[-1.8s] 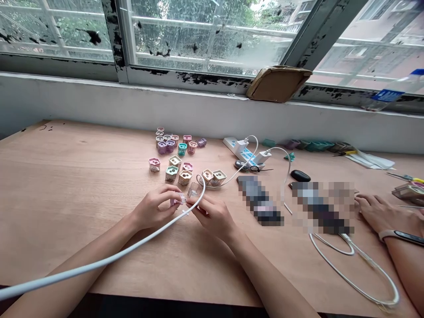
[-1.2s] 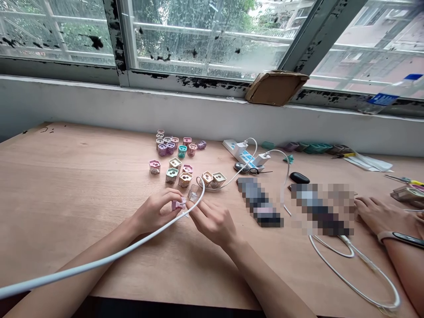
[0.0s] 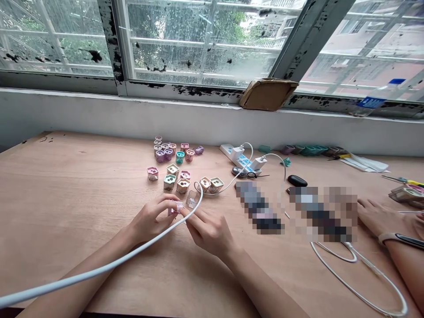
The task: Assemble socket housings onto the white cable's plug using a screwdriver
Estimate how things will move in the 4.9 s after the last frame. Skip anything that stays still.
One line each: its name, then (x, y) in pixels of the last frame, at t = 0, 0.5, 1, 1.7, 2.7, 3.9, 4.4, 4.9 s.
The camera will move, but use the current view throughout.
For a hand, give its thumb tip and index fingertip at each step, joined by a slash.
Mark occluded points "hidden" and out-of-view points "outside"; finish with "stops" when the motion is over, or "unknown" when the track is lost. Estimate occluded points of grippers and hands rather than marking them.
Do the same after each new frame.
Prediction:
red and purple handled screwdriver: hidden hidden (202, 220) (198, 223) hidden (198, 222) (199, 219) (240, 231)
right hand: (189, 215)/(176, 209) (187, 215)/(178, 212) (188, 214)/(186, 216) (187, 217)/(178, 213) (189, 214)/(181, 213) (188, 216)/(181, 212) (204, 220)/(206, 221) (240, 229)/(239, 224)

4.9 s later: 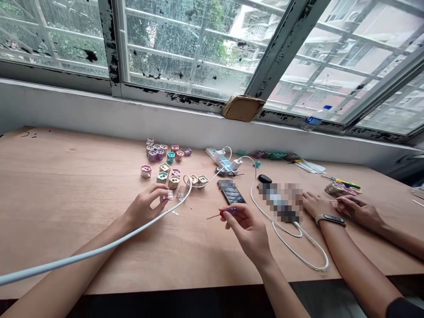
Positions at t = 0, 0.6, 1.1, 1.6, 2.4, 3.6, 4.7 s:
red and purple handled screwdriver: (222, 215) (212, 217) (213, 215) (214, 209) (193, 186) stops
right hand: (222, 212)/(221, 210) (218, 218)/(217, 216) (217, 217)/(217, 215) (220, 209)/(218, 206) (197, 178)/(196, 182) stops

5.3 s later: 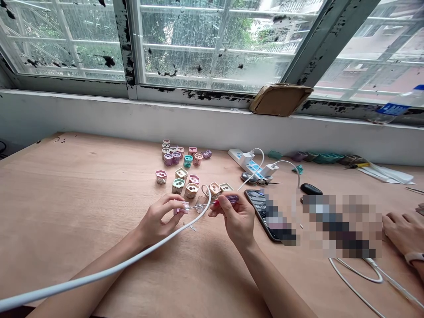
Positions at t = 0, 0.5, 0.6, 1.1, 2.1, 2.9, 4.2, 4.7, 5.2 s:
red and purple handled screwdriver: (215, 203) (217, 201) (220, 201) (213, 212) (215, 208) (211, 209) (212, 207) (210, 205) (217, 203)
right hand: (219, 196)/(219, 199) (225, 194)/(224, 197) (228, 194)/(225, 198) (208, 206)/(210, 213) (215, 197)/(217, 207) (207, 200)/(210, 206) (207, 202)/(208, 207) (206, 202)/(208, 208) (217, 196)/(217, 203)

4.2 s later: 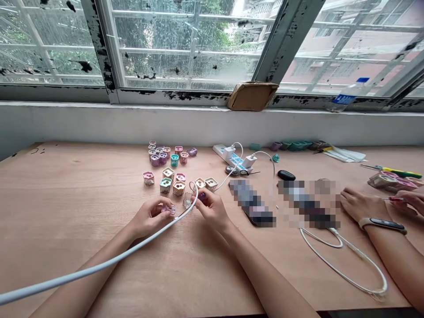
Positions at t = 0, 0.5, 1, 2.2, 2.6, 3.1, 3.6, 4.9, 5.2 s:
right hand: (191, 197)/(193, 201) (190, 197)/(193, 203) (199, 190)/(201, 197) (202, 188)/(203, 194) (201, 189)/(202, 196) (204, 188)/(205, 195) (185, 202)/(188, 207) (201, 187)/(203, 192) (200, 188)/(202, 193)

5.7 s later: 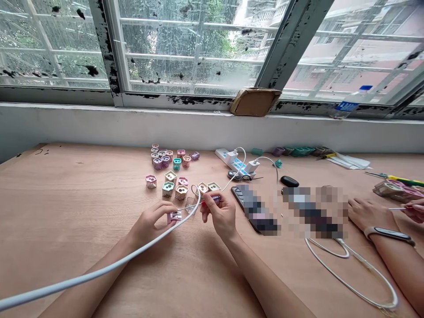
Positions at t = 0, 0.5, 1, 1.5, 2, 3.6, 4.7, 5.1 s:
small pink and white housing: (174, 216) (171, 212) (170, 210) (173, 214) (173, 214) (176, 227) (177, 227) (175, 212)
red and purple handled screwdriver: (202, 202) (204, 204) (208, 200) (205, 204) (204, 205) (204, 217) (209, 227) (225, 234)
left hand: (174, 218)/(179, 212) (171, 214)/(177, 208) (170, 212)/(176, 209) (172, 216)/(178, 211) (172, 216)/(177, 215) (175, 230)/(181, 229) (178, 234)/(185, 224) (176, 221)/(180, 217)
right hand: (204, 194)/(205, 200) (204, 197)/(205, 203) (212, 190)/(210, 197) (207, 195)/(208, 202) (204, 197)/(207, 203) (201, 219)/(205, 222) (206, 221)/(211, 231) (224, 228)/(222, 233)

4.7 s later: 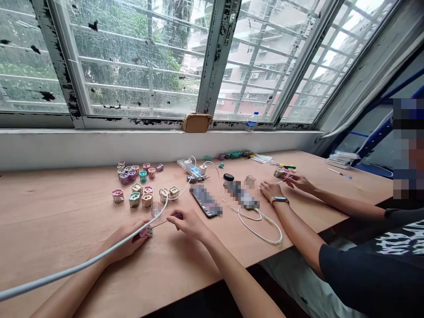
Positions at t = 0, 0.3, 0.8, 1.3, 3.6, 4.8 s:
small pink and white housing: (146, 232) (144, 219) (155, 206) (155, 211) stops
red and purple handled screwdriver: (168, 219) (180, 222) (193, 226) (192, 229) stops
left hand: (146, 235)/(152, 225) (144, 223)/(147, 219) (159, 207)/(162, 204) (156, 213)/(160, 204) (159, 232)/(157, 238) (136, 234)/(136, 239)
right hand: (167, 217)/(172, 224) (181, 219)/(181, 224) (196, 227)/(195, 229) (195, 229)/(195, 231) (256, 191)/(257, 187) (276, 278)/(271, 254)

